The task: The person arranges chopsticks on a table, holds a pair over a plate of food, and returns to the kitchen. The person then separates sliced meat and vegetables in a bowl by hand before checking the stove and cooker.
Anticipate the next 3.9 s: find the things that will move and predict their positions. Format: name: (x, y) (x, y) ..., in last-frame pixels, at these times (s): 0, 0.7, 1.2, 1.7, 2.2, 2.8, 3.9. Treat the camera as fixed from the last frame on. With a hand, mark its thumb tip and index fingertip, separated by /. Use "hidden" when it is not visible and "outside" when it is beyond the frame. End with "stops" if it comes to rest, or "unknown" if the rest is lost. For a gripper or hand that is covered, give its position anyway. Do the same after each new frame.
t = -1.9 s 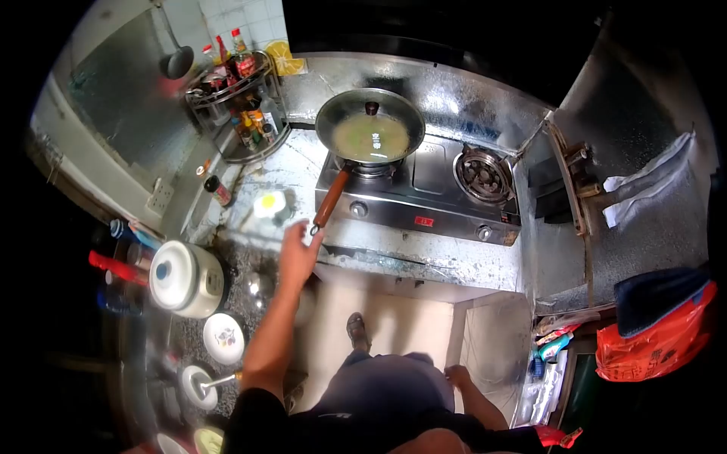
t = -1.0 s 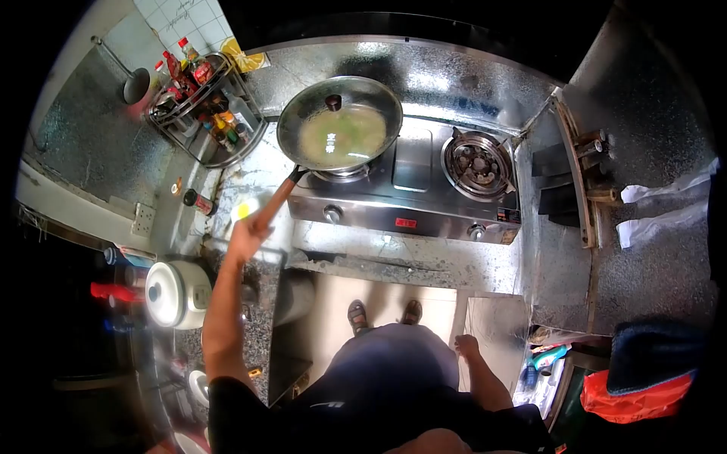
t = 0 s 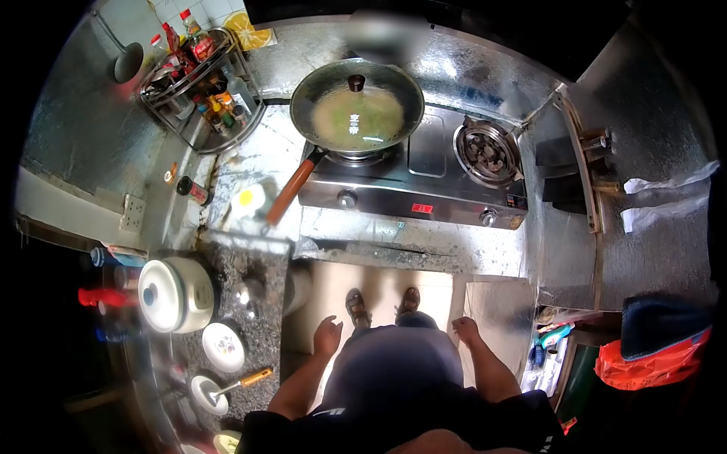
left hand: (341, 325)/(335, 321) (352, 378)/(347, 378) (356, 418)/(353, 417) outside (381, 452)/(388, 453) (387, 452)/(391, 453) outside
right hand: (452, 323)/(454, 327) (457, 319)/(460, 319) (446, 347)/(451, 343) (365, 394)/(367, 389) (350, 372)/(352, 366) (358, 356)/(360, 350) (357, 438)/(359, 432)

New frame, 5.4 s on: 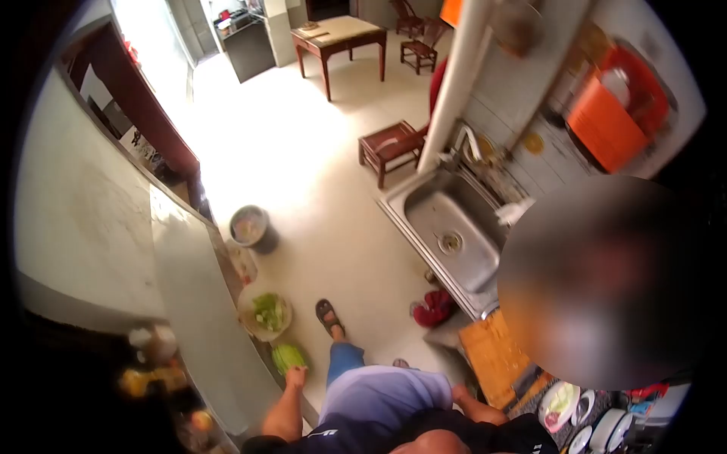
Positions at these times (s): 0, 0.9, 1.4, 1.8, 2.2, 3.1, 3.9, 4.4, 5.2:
left hand: (306, 368)/(303, 371) (250, 235)/(247, 237) (263, 153)/(261, 158) (263, 105)/(260, 109) (281, 97)/(277, 100) (375, 54)/(372, 54) (431, 39)/(430, 40) (471, 31)/(468, 30) (536, 7)/(538, 10)
right hand: (446, 389)/(450, 392) (357, 181)/(360, 184) (353, 131)/(358, 135) (336, 96)/(340, 100) (357, 113)/(360, 115) (428, 81)/(429, 86) (485, 65)/(485, 67) (499, 64)/(498, 65) (514, 47)/(512, 47)

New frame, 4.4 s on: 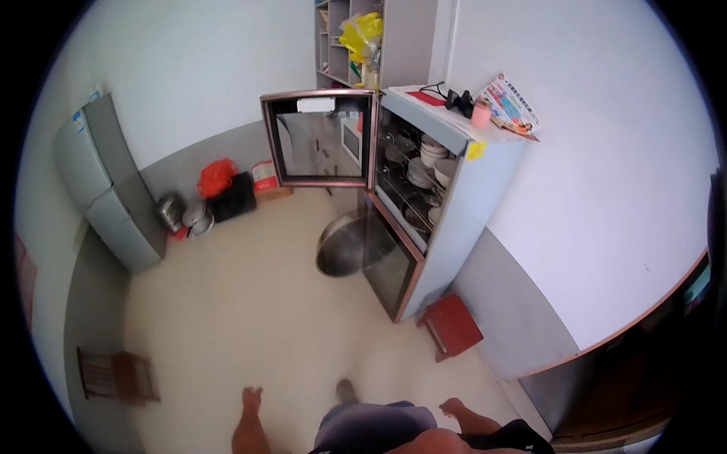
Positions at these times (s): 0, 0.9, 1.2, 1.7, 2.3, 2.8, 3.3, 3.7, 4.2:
left hand: (261, 389)/(253, 389) (256, 97)/(260, 101) (251, 121)/(254, 120) unknown
right hand: (439, 408)/(443, 413) (392, 332)/(388, 337) (294, 384)/(288, 387) unknown

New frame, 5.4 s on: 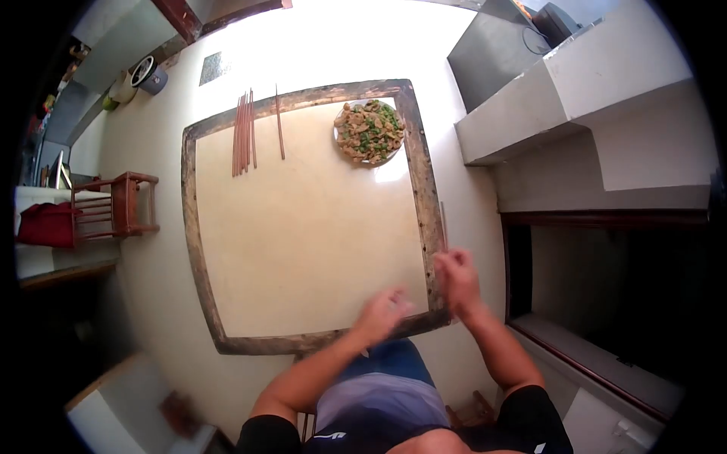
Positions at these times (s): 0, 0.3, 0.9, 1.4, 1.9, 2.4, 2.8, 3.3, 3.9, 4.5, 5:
pair of brown wooden chopsticks: (445, 252) (465, 214) (412, 160) (401, 152) (412, 153) (402, 153) (416, 155) (439, 173) (442, 228) (391, 223) (378, 204)
left hand: (406, 306)/(400, 291) (342, 267)/(337, 257) stops
right hand: (443, 266)/(441, 259) (468, 204)/(460, 200) (403, 148)/(399, 148) (392, 144)/(386, 144) (402, 144)/(395, 144) (394, 144)/(388, 144) (409, 146)/(402, 146) (462, 169)/(450, 165) (471, 220)/(454, 218) (389, 243)/(380, 229) (375, 223)/(370, 214)

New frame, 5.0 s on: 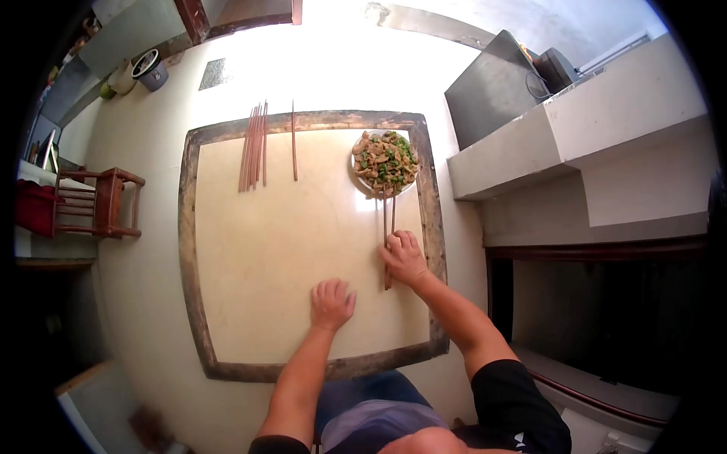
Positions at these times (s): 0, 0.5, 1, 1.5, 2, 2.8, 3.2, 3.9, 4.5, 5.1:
left hand: (352, 294)/(347, 284) (352, 295)/(347, 285) (352, 296)/(346, 286) (291, 381)/(279, 376) (185, 404)/(177, 402) (133, 395)/(132, 397) (77, 301)/(75, 304) (71, 161)/(71, 167) (76, 137)/(75, 147) (69, 111)/(69, 118)
right hand: (389, 254)/(386, 246) (395, 254)/(385, 240) (431, 354)/(434, 341) (429, 412)/(432, 407) (358, 396)/(364, 389) (162, 354)/(168, 352) (132, 263)/(138, 263) (124, 134)/(126, 138) (134, 60)/(134, 60) (112, 64)/(114, 63)

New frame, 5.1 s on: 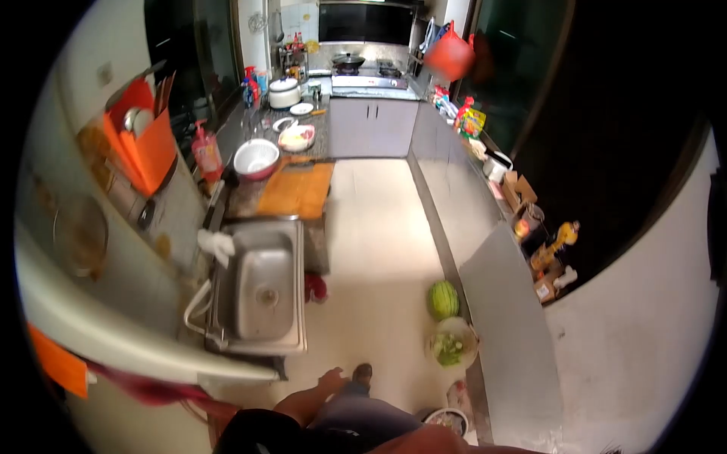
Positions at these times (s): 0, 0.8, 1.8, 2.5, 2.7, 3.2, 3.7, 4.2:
left hand: (347, 379)/(340, 370) (360, 258)/(349, 258) (360, 143)/(354, 146) (353, 123)/(348, 126) (352, 112)/(347, 115) (347, 130)/(343, 133) (366, 132)/(364, 137) (383, 146)/(383, 153)
right hand: (435, 432)/(437, 432) (463, 255)/(462, 258) (419, 159)/(420, 162) (397, 119)/(398, 122) (403, 126)/(405, 128) (387, 109)/(389, 110) (390, 116)/(391, 118) (374, 118)/(375, 119)

